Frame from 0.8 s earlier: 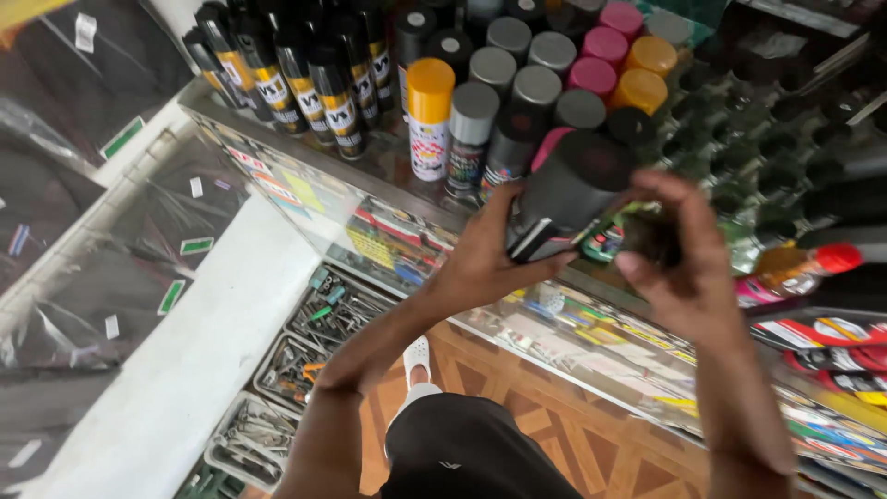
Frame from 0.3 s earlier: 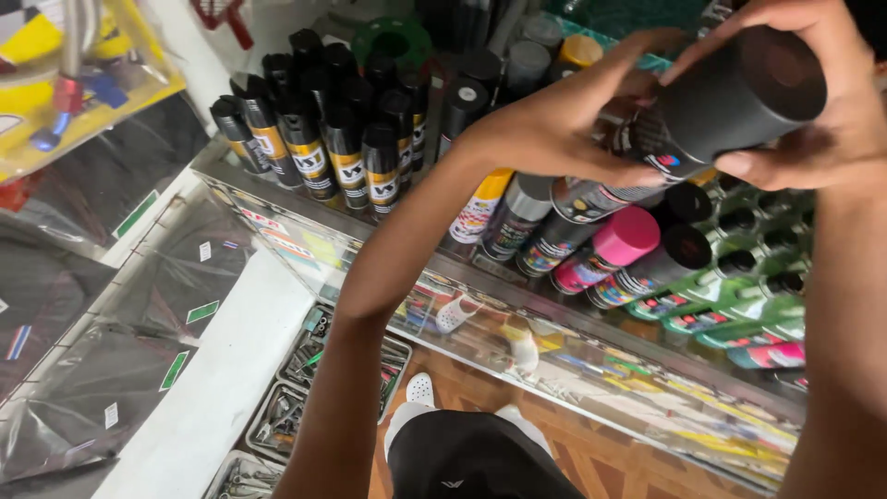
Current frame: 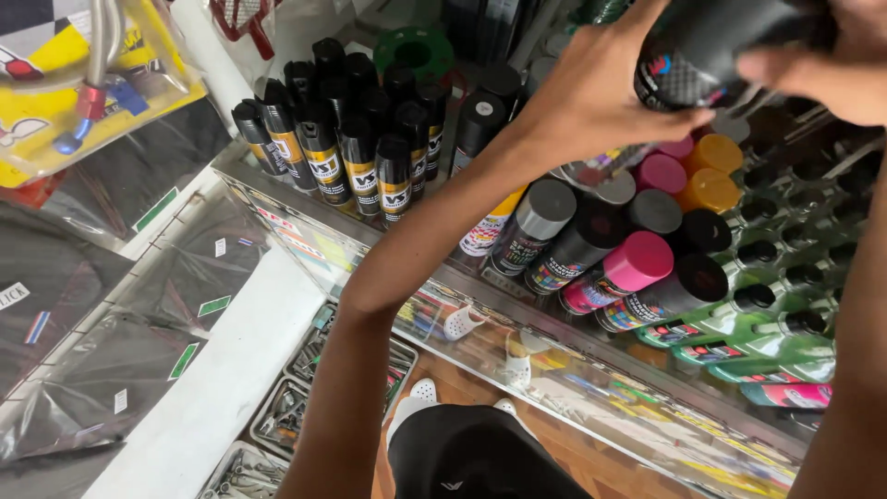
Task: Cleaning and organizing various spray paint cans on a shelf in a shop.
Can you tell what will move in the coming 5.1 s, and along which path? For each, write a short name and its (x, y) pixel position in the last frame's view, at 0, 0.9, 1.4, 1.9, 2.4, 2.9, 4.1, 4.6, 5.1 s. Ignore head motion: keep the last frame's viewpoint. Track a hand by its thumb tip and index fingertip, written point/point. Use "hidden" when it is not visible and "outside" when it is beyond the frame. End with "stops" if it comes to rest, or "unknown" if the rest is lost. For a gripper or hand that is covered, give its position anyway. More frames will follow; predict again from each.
black spray paint can with black cap: (693, 72) (588, 59) (561, 64) (547, 96) (540, 109) (538, 108) (538, 108) (538, 108) hidden
black spray paint can with gray cap: (560, 67) (560, 67) (560, 67) (560, 67) (560, 67) (560, 60) (562, 17) outside (633, 261)
left hand: (694, 125)/outside (599, 48)/(600, 17) (559, 96)/(566, 29) (534, 110)/(550, 54) (526, 112)/(543, 62) (525, 90)/(551, 45) (538, 54)/(548, 20) (599, 48)/outside (571, 173)/(586, 154)

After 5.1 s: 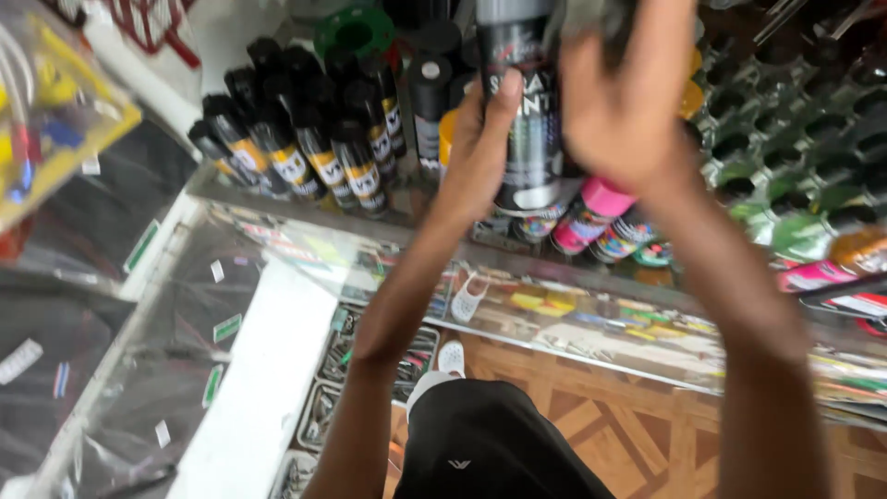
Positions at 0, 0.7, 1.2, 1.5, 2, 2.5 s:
black spray paint can with gray cap: (523, 108) (596, 414) (563, 401) (558, 415) (517, 385) (472, 360)
left hand: (508, 90)/(523, 72) (563, 367)/(553, 330) (560, 418)/(538, 360) (545, 388)/(531, 347) (515, 371)/(511, 335) (465, 351)/(484, 328)
right hand: (584, 33)/outside (588, 416)/(589, 380) (545, 493)/(542, 420) (551, 464)/(576, 365) (504, 418)/(536, 344) (475, 397)/(498, 324)

